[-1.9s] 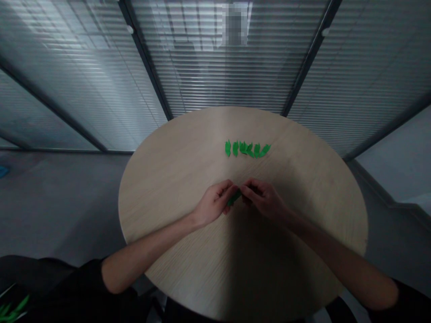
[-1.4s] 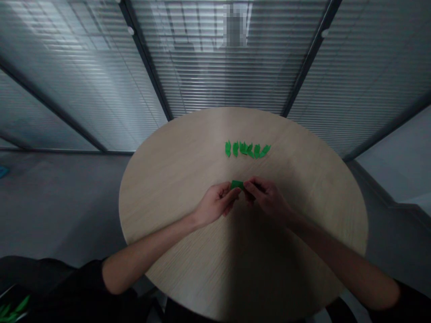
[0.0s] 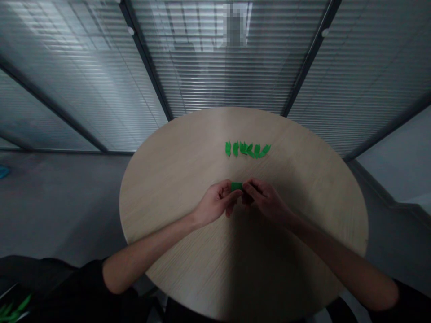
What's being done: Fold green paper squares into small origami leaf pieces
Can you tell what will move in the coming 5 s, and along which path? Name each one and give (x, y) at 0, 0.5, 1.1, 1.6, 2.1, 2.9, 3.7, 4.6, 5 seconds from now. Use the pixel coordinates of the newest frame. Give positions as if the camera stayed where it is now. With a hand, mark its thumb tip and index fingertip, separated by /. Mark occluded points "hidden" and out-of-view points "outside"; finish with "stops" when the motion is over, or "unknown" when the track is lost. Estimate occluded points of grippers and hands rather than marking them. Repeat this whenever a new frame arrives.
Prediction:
folded green origami paper: (237, 187) (238, 186) (236, 194) (236, 194) (236, 193) (235, 192) (237, 192) (244, 191) (243, 192)
left hand: (245, 190)/(234, 198) (244, 190)/(239, 200) (240, 185)/(234, 200) (241, 185)/(234, 200) (239, 181)/(234, 200) (236, 179)/(234, 204) (236, 182)/(235, 203) (241, 192)/(240, 190) (236, 200)/(242, 192)
right hand: (241, 182)/(243, 196) (243, 181)/(244, 195) (239, 185)/(242, 199) (240, 184)/(243, 198) (241, 183)/(243, 197) (239, 193)/(240, 193) (241, 194)/(242, 193) (244, 182)/(246, 190) (242, 184)/(245, 187)

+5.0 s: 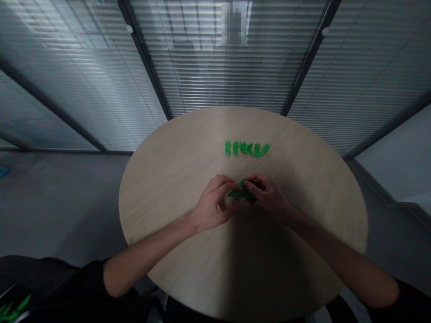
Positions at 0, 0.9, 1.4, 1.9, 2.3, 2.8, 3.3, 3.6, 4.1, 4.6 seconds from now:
folded green origami paper: (243, 191) (243, 187) (244, 187) (243, 184) (244, 183) (245, 183) stops
left hand: (236, 199)/(242, 191) (233, 184)/(233, 186) (234, 190)/(238, 188) (234, 189)/(237, 188) (238, 191)/(238, 187) (240, 190)/(234, 187) (239, 188)/(233, 188) (241, 189)/(233, 189) (242, 188)/(236, 183) (242, 190)/(238, 181)

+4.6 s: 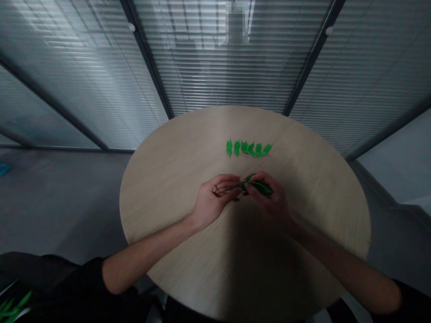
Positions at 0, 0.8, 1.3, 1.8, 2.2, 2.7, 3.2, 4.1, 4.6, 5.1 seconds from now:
right hand: (246, 184)/(250, 186) (246, 184)/(251, 185) (246, 182)/(252, 185) (246, 182)/(251, 184) (245, 183)/(250, 184) (245, 182)/(250, 184) (243, 186)/(248, 187) (242, 189)/(246, 184) (241, 196)/(245, 182) (246, 182)/(244, 185)

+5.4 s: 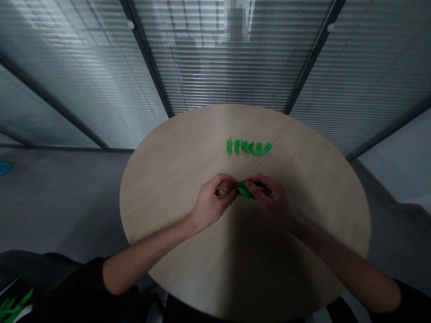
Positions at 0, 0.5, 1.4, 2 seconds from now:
right hand: (245, 183)/(243, 186) (245, 184)/(242, 187) (239, 197)/(240, 180) (245, 189)/(245, 179)

